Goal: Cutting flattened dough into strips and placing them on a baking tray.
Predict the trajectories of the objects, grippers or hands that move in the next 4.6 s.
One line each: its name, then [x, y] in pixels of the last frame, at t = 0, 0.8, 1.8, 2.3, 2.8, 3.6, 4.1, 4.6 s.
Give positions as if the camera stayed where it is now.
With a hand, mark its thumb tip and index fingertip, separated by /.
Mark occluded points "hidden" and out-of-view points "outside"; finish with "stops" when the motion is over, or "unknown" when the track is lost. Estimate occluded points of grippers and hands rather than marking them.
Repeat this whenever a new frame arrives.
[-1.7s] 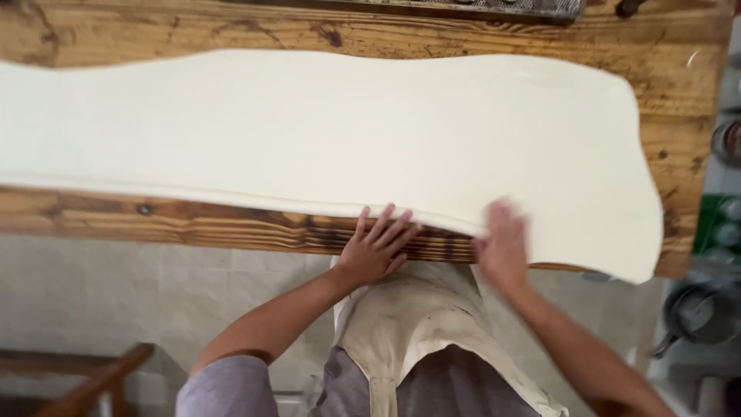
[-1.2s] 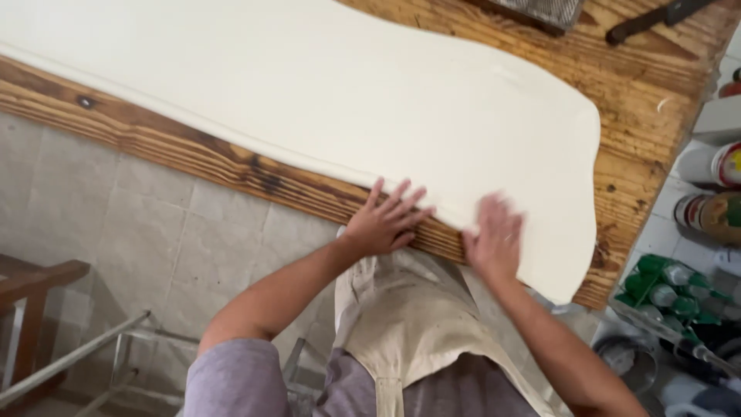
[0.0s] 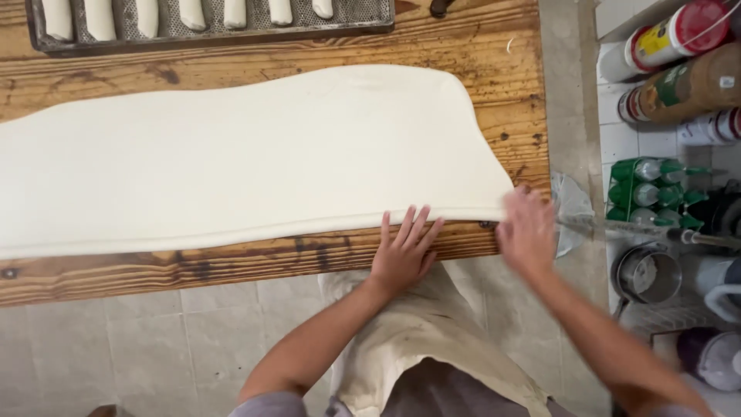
dark-bladed knife: [440, 6] [440, 6] outside [186, 63] outside outside outside outside
large flat dough sheet: [249, 162] [243, 160] [240, 121] stops
left hand: [435, 252]/[445, 220] [230, 244]/[217, 228] [164, 347]/[166, 353] outside outside outside outside outside
right hand: [499, 221]/[506, 194] [472, 142]/[478, 117] outside unknown

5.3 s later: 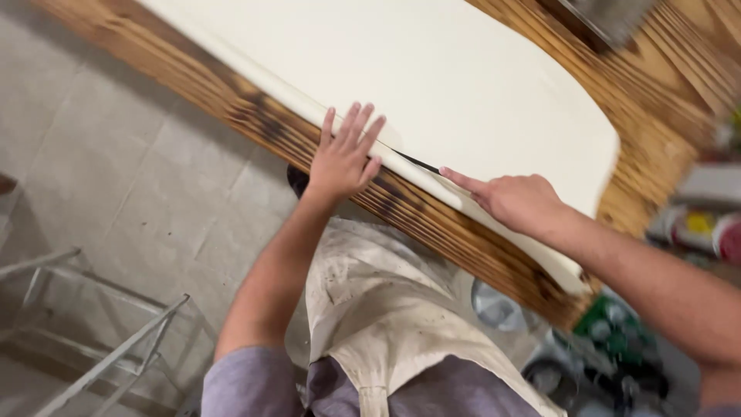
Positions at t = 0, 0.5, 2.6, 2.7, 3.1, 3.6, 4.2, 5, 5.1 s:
dark-bladed knife: [440, 171] [612, 307] hidden hidden [508, 269] [532, 249] [541, 251] [354, 246] [350, 247]
left hand: [383, 157]/[380, 116] [518, 288]/[542, 260] [305, 60]/[294, 49] [389, 205]/[385, 194] [406, 269]/[418, 260] [447, 222]/[451, 208] [463, 214]/[445, 163] [185, 176]/[203, 174] [191, 173]/[205, 171]
right hand: [475, 190]/[443, 169] [646, 336]/[613, 301] unknown

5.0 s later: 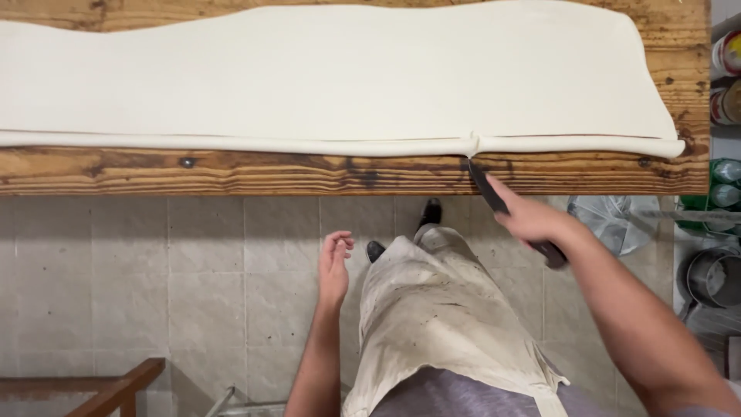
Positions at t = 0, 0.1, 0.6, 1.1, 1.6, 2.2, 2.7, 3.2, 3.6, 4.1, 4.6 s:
dark-bladed knife: [504, 208] [503, 209] [407, 143] [387, 144] [202, 179] [134, 142] [163, 139] outside outside outside outside
short rolled dough offcut: hidden hidden hidden hidden hidden hidden hidden [44, 147] [56, 147] outside outside
left hand: [339, 242]/[348, 234] [340, 238]/[348, 231] [336, 153]/[289, 131] [313, 155]/[276, 130] [126, 204]/[106, 188] [70, 161]/[31, 141] [85, 134]/[19, 99] outside outside outside outside
right hand: [496, 212]/[487, 175] [499, 222]/[491, 183] [424, 157]/[414, 142] [407, 162]/[396, 145] [202, 194]/[214, 153] [168, 168]/[149, 145] [184, 155]/[174, 139] outside outside outside outside

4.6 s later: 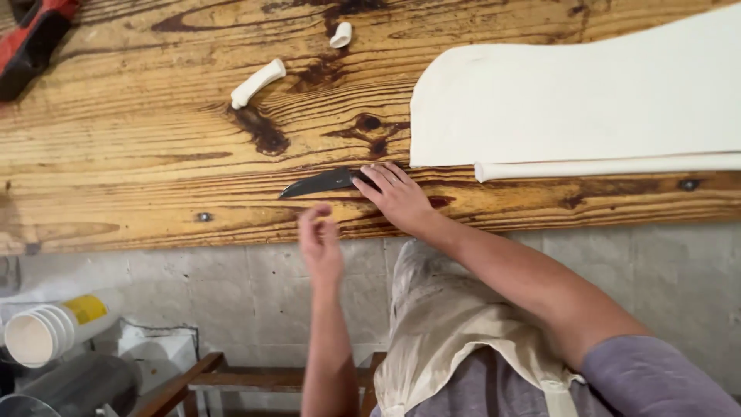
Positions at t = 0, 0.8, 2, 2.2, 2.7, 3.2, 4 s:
long rolled dough strip: [614, 168] [617, 161] [594, 185] [604, 190] [603, 203] [594, 210] [587, 176]
left hand: [326, 218]/[327, 203] [552, 182]/[532, 144] [553, 227]/[541, 186] [637, 221]/[625, 178] [599, 222]/[608, 188] [535, 234]/[540, 199] [485, 161]/[469, 128]
right hand: [373, 193]/[356, 182] [714, 171]/[733, 137] [682, 219]/[682, 179] [639, 222]/[641, 184] [683, 221]/[688, 186] [714, 224]/[726, 184] [719, 151]/[736, 113]

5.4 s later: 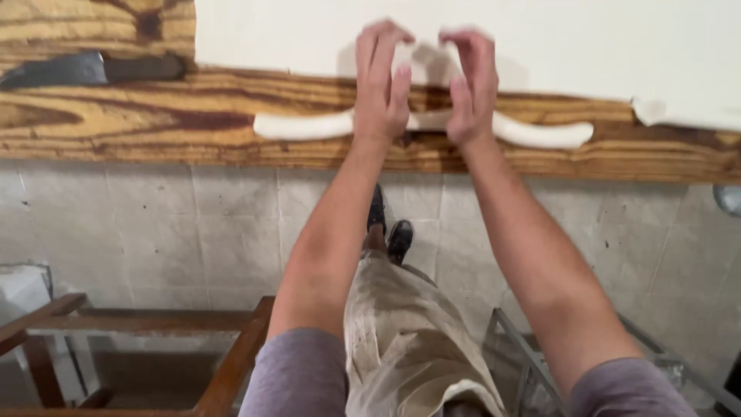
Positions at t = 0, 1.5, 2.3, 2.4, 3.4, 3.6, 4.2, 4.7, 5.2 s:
long rolled dough strip: [426, 120] [429, 114] [426, 129] [424, 129] [418, 128] [424, 107] [425, 117] [432, 104] [447, 95]
left hand: [402, 67]/[414, 49] [417, 71]/[416, 32] [400, 106]/[400, 66] [404, 116]/[400, 74] [359, 120]/[361, 66] [381, 124]/[366, 68] [378, 136]/[368, 75] [435, 127]/[424, 59] [455, 91]/[452, 37]
right hand: [460, 77]/[451, 38] [444, 79]/[459, 30] [456, 124]/[460, 78] [451, 128]/[456, 80] [487, 143]/[497, 92] [475, 145]/[487, 92] [487, 143]/[488, 94] [473, 114]/[488, 58] [480, 113]/[505, 63]

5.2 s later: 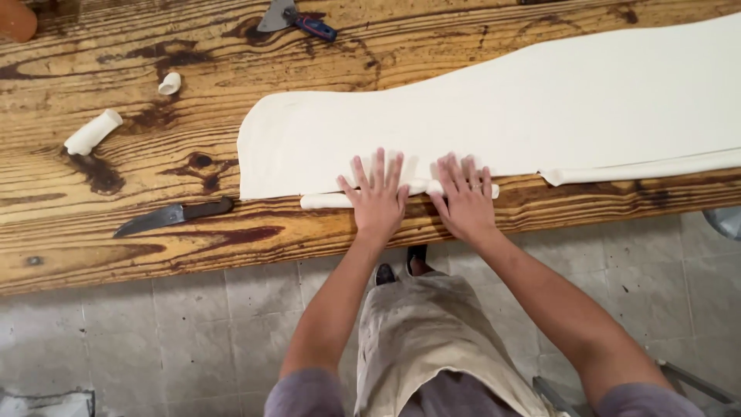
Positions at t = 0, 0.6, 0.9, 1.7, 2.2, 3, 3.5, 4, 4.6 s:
long rolled dough strip: [405, 191] [399, 219] [398, 227] [700, 153] outside outside outside outside outside
left hand: [408, 189]/[400, 158] [350, 237]/[348, 221] [374, 250]/[368, 241] [663, 163]/[654, 159] outside outside outside outside outside
right hand: [431, 199]/[440, 166] [460, 224]/[470, 202] [430, 195]/[425, 194] outside outside outside outside outside outside

